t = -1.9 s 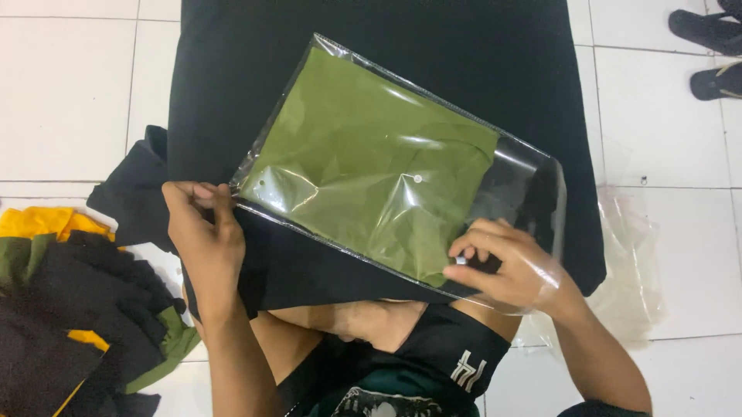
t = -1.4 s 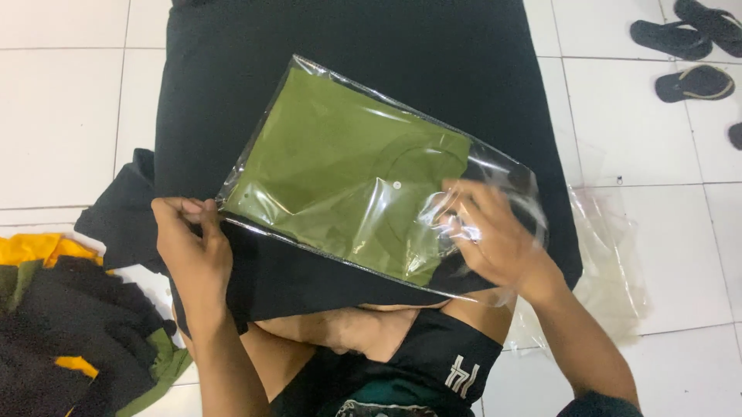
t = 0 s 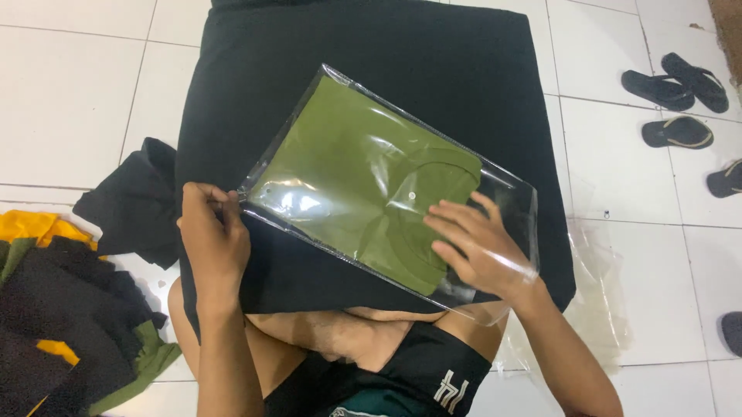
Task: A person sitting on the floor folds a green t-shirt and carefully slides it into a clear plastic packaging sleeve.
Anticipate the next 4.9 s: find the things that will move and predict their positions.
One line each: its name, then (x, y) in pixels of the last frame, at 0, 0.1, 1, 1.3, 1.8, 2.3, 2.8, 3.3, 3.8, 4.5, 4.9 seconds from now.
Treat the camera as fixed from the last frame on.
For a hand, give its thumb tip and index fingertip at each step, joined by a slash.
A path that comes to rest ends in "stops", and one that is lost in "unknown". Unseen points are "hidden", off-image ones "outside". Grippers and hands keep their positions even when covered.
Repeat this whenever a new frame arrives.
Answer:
folded green t-shirt: (365, 182) (367, 182) (365, 176) (361, 175) (352, 171) (352, 171) (357, 173) stops
clear plastic sleeve: (392, 195) (393, 195) (397, 191) (391, 190) (377, 188) (383, 187) (391, 190) stops
right hand: (434, 247)/(425, 224) (434, 230)/(435, 204) (390, 237)/(382, 184) (338, 214)/(330, 152) (329, 209)/(321, 148) (336, 195)/(315, 155) (317, 191)/(300, 139) (294, 153)/(301, 92) (302, 217)/(291, 155) (303, 223)/(286, 149) (316, 196)/(313, 129)

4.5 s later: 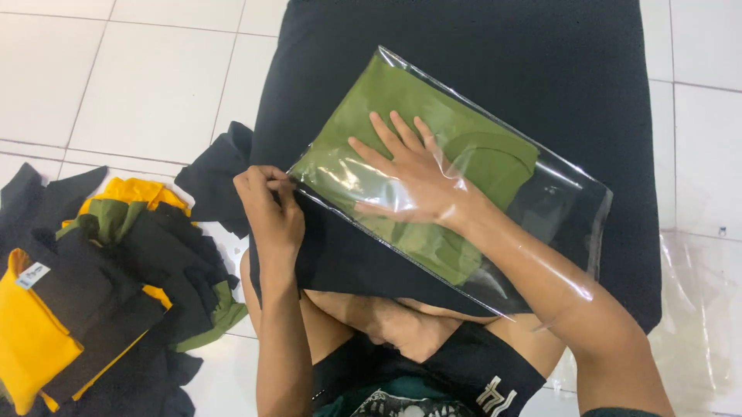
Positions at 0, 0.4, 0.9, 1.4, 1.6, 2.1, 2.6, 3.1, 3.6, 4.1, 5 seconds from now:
left hand: (277, 181)/(283, 180) (277, 183)/(281, 182) (279, 185)/(285, 183) (281, 185)/(287, 184) (278, 185)/(284, 184) (279, 185)/(285, 182) (282, 181)/(289, 185) (306, 180)/(296, 182) (313, 178)/(299, 181) stops
right hand: (357, 212)/(347, 139) (371, 188)/(375, 121) (370, 192)/(382, 129) (366, 231)/(356, 163) (363, 225)/(358, 162) (361, 211)/(355, 154) (377, 192)/(385, 132) (395, 168)/(415, 117) (419, 185)/(438, 133) (440, 206)/(466, 138) (357, 143)/(371, 82)

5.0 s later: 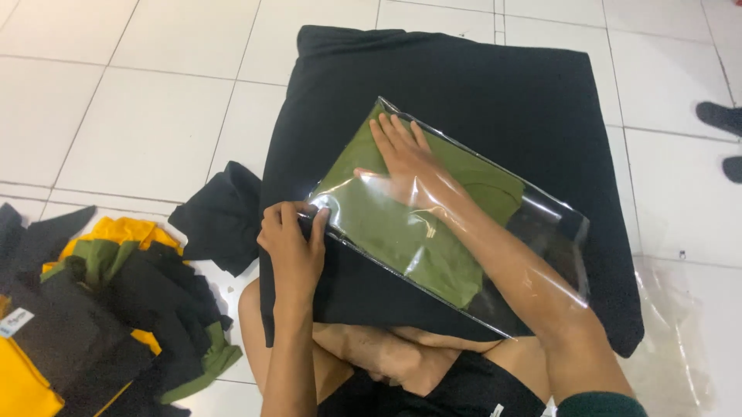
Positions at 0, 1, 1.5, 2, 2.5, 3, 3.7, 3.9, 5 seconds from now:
right hand: (361, 179)/(372, 125) (450, 308)/(421, 203) (465, 223)/(459, 213) (473, 254)/(477, 248) (470, 280)/(476, 251) (460, 271)/(474, 257) (489, 209)/(492, 217) (490, 218)/(492, 223) (484, 239)/(488, 230)

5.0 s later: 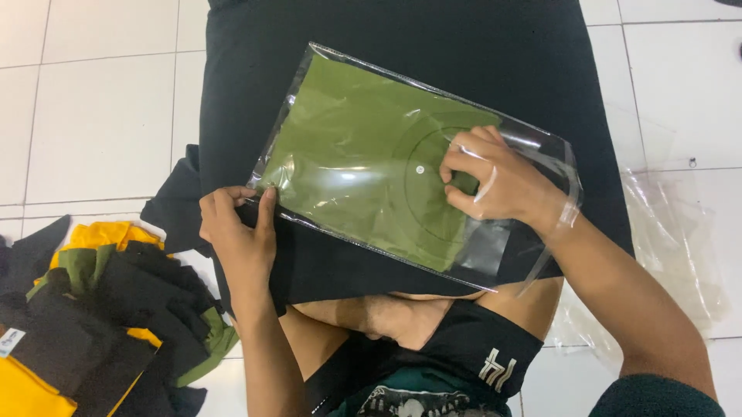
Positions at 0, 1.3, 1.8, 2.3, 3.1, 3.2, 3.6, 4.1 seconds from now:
right hand: (449, 191)/(451, 180) (454, 184)/(458, 167) (434, 178)/(425, 153) (420, 195)/(418, 154) (421, 201)/(439, 134) (430, 216)/(425, 159) (446, 246)/(432, 219) (448, 254)/(429, 237)

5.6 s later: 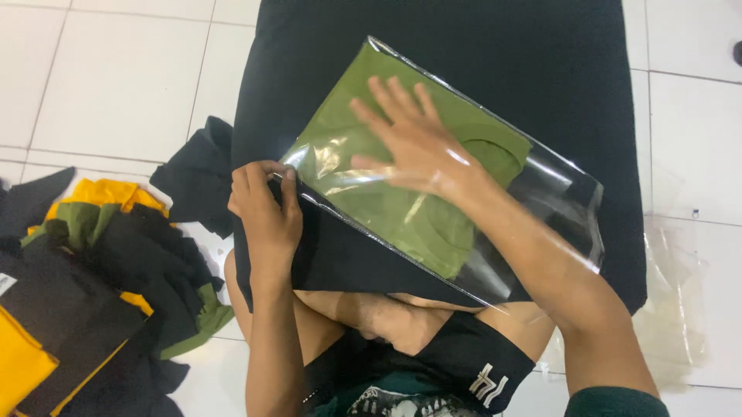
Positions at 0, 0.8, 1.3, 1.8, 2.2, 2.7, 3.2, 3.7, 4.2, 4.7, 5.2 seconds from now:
folded green t-shirt: (408, 162) (408, 156) (411, 164) (415, 173) (453, 179) (456, 159) (462, 166) (461, 159) (459, 154) (457, 155) (482, 221)
clear plastic sleeve: (441, 181) (438, 173) (447, 191) (451, 188) (470, 162) (467, 137) (464, 141) (463, 130) (462, 125) (460, 127) (491, 193)
left hand: (289, 176)/(282, 173) (289, 175)/(284, 176) (273, 186)/(292, 169) (295, 213)/(301, 195) outside/(420, 378) (403, 53)/(394, 43) (370, 103)/(365, 77) (373, 93)/(364, 71) (378, 88)/(369, 71) (373, 94)/(360, 93) (405, 139)/(397, 136)
right hand: (348, 172)/(353, 105) (492, 256)/(499, 199) (596, 280)/(579, 265) (520, 313)/(513, 304) (609, 159)/(607, 154) (613, 63)/(630, 50) (572, 72)/(586, 61) (556, 75)/(566, 69) (556, 83)/(564, 75) (546, 88)/(544, 117) (587, 197)/(591, 201)

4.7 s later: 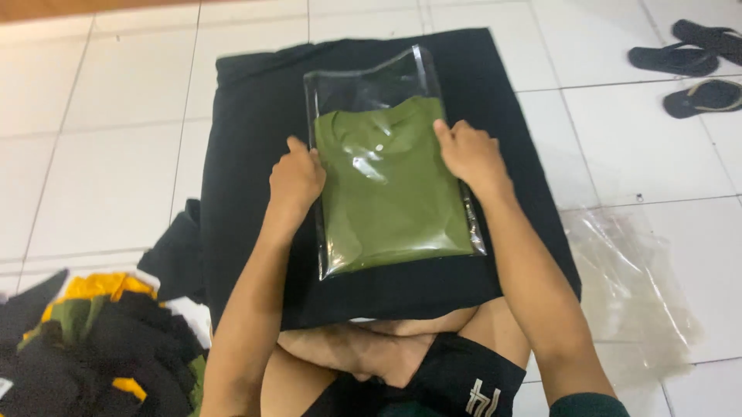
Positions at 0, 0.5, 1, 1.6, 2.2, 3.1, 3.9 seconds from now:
folded green t-shirt: (391, 185) (414, 234) (581, 354) outside (651, 406) outside (639, 368)
clear plastic sleeve: (387, 162) (415, 209) (600, 319) outside (673, 404) outside (663, 362)
pile of empty clear plastic sleeves: (620, 290) (620, 290) (620, 290) (620, 290) (617, 276) (618, 250) (611, 211)
left hand: (310, 151)/(301, 153) (335, 181)/(332, 179) (522, 269)/(513, 265) (709, 362)/(688, 353) (594, 340)/(613, 318) (601, 296)/(622, 278) (589, 308)/(606, 304)
right hand: (438, 120)/(452, 141) (477, 194)/(493, 198) (708, 405)/(701, 401) outside (609, 356)/(628, 350) (622, 365)/(639, 361) (633, 351)/(664, 364)

